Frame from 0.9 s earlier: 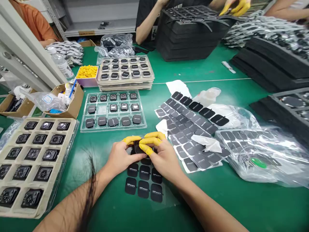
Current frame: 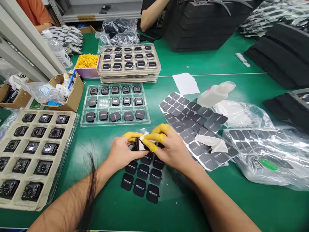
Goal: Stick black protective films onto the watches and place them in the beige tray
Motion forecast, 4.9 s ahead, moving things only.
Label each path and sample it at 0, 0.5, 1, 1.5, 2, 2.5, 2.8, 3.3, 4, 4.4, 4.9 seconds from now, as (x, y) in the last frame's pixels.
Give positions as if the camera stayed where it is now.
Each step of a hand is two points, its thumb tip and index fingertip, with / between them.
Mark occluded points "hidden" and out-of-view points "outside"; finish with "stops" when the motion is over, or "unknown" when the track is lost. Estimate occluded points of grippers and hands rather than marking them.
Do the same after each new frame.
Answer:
black square smartwatch body: (141, 144) (141, 142) (141, 144) (140, 141) (141, 142) (144, 146) (144, 146) (144, 145) (151, 138) (103, 103) (103, 103)
clear sheet of black films: (143, 171) (144, 168) (144, 167) (147, 166) (152, 169) (152, 172) (152, 172) (153, 172) (148, 173) stops
small white wiping cloth: (144, 137) (147, 132) (165, 125) stops
black protective film: hidden hidden (164, 143) (163, 143) (149, 145) (144, 146) (144, 146) (144, 145) (151, 137) (103, 102) (103, 102)
right hand: (143, 144)/(140, 143) (149, 135)/(147, 137) (165, 145)/(168, 133) (163, 141)/(164, 138) (155, 143)/(156, 135) (144, 143)/(146, 140) (145, 143)/(147, 140) (142, 146)/(148, 131) (149, 133)/(151, 132) (107, 100)/(110, 98) (110, 108)/(112, 103)

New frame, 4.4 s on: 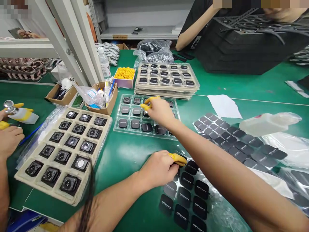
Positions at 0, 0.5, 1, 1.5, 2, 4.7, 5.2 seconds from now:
black square smartwatch body: (146, 113) (150, 113) (182, 164) (189, 177) (185, 167) (184, 167) (189, 170)
clear sheet of black films: (187, 196) (184, 196) (190, 201) (189, 208) (182, 201) (187, 197) (198, 199)
small white wiping cloth: (205, 145) (205, 145) (205, 145) (205, 145) (203, 138) (197, 143) (197, 143)
black protective film: hidden hidden hidden (205, 182) (199, 176) hidden (204, 166)
right hand: (142, 108)/(144, 107) (147, 117)/(149, 112) (187, 163)/(185, 160) (216, 163)/(212, 153) (207, 137)/(207, 129) unknown

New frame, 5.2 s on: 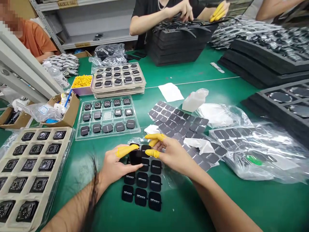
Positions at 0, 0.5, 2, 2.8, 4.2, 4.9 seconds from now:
black square smartwatch body: (136, 157) (131, 149) (138, 155) (147, 141) (106, 116) (106, 116)
black square smartwatch body: (118, 113) (118, 113) (118, 113) (118, 113) (133, 153) (135, 162)
clear sheet of black films: (142, 179) (147, 174) (151, 173) (147, 169) (148, 176) (140, 197)
black protective film: (146, 150) (144, 149) (137, 154) (146, 140) (106, 116) (106, 116)
left hand: (141, 165)/(139, 149) (139, 159)/(135, 144) (142, 163)/(139, 146) (139, 158)/(136, 143) (138, 161)/(136, 143) (135, 176)/(140, 157)
right hand: (147, 150)/(144, 139) (146, 145)/(145, 145) (137, 149)/(139, 147) (141, 133)/(139, 133) (130, 150)/(130, 148) (152, 141)/(157, 141)

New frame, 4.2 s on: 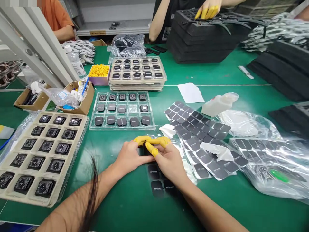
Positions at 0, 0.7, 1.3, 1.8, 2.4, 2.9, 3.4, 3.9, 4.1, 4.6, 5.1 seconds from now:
black square smartwatch body: (146, 149) (150, 158) (148, 147) (148, 146) (146, 148) (147, 147) (147, 145) (147, 146) (148, 146) (143, 148) (141, 150)
clear sheet of black films: (163, 174) (157, 193) (160, 176) (162, 174) (162, 175) (161, 173) (161, 174) stops
small white wiping cloth: (168, 130) (168, 130) (154, 145) (155, 141) (146, 142) (152, 141) (248, 88) (231, 93) (229, 100) (144, 145) (144, 147)
left hand: (153, 158)/(152, 140) (152, 172)/(157, 154) (154, 158)/(152, 141) (154, 156)/(150, 140) (153, 156)/(150, 140) (153, 155)/(149, 140) (154, 153)/(149, 139) (154, 154)/(149, 140) (154, 155)/(150, 140) (151, 156)/(151, 141) (150, 157)/(151, 145)
right hand: (147, 146)/(146, 143) (169, 139)/(174, 141) (152, 148)/(149, 147) (156, 143)/(152, 143) (155, 141)/(151, 141) (156, 142)/(151, 141) (251, 86)/(251, 86) (237, 91)/(239, 90) (231, 98)/(226, 99) (151, 145)/(150, 146) (151, 146)/(149, 146)

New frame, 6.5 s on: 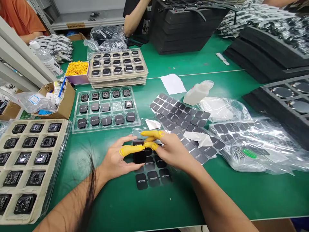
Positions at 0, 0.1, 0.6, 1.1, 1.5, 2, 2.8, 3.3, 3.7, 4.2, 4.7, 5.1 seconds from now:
black square smartwatch body: (139, 157) (139, 157) (137, 154) (137, 150) (138, 154) (138, 154) (138, 153) (140, 156) (138, 152) (140, 157) (142, 156) (138, 151)
clear sheet of black films: (151, 166) (146, 164) (144, 166) (149, 167) (156, 167) (152, 168) (146, 164) (144, 169) (140, 165) (141, 165) (148, 162) (146, 159)
black protective film: hidden hidden hidden hidden hidden hidden (140, 137) (139, 142) (139, 137) (138, 138) (147, 132) (141, 150)
left hand: (141, 162)/(142, 150) (141, 163)/(142, 149) (141, 159)/(142, 147) (138, 155)/(141, 146) (141, 156)/(141, 146) (141, 158)/(142, 148) (141, 157)/(141, 146) (144, 162)/(142, 147) (142, 158)/(140, 145) (144, 167)/(142, 148) (144, 164)/(143, 148) (140, 158)/(140, 142)
right hand: (151, 141)/(141, 135) (152, 140)/(143, 136) (147, 142)/(143, 136) (148, 142)/(140, 138) (148, 138)/(143, 140) (146, 142)/(142, 135) (145, 140)/(143, 132) (147, 139)/(143, 139) (145, 139)/(145, 134) (144, 139)/(141, 139) (154, 133)/(151, 137) (142, 147)/(145, 152)

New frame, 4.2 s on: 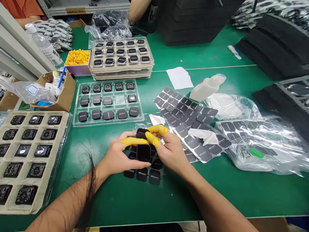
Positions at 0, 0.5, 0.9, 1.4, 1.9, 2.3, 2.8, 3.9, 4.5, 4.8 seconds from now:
black square smartwatch body: (143, 153) (144, 152) (141, 146) (142, 147) (143, 147) (142, 146) (140, 111) (119, 101) stops
black square smartwatch body: (132, 98) (132, 98) (132, 98) (132, 98) (132, 98) (132, 98) (132, 98) (132, 99) (136, 143) (142, 151)
clear sheet of black films: (144, 161) (152, 158) (149, 155) (149, 156) (149, 156) (150, 155) (147, 150) (145, 152) (145, 154) (148, 164)
black protective film: (142, 133) (151, 128) (145, 145) (143, 147) (143, 147) (142, 145) (140, 111) (119, 101) stops
left hand: (147, 163)/(146, 144) (147, 160)/(146, 144) (143, 154)/(143, 138) (143, 153)/(143, 138) (143, 153)/(143, 138) (144, 153)/(143, 138) (147, 154)/(144, 139) (141, 149)/(143, 141) (143, 151)/(140, 135) (145, 163)/(147, 145)
right hand: (148, 135)/(145, 135) (159, 128)/(156, 132) (146, 143)/(148, 148) (145, 145)/(147, 148) (145, 144)/(146, 148) (142, 142)/(147, 134) (135, 107)/(136, 108) (129, 103)/(132, 99) (134, 139)/(135, 138) (159, 130)/(159, 127)

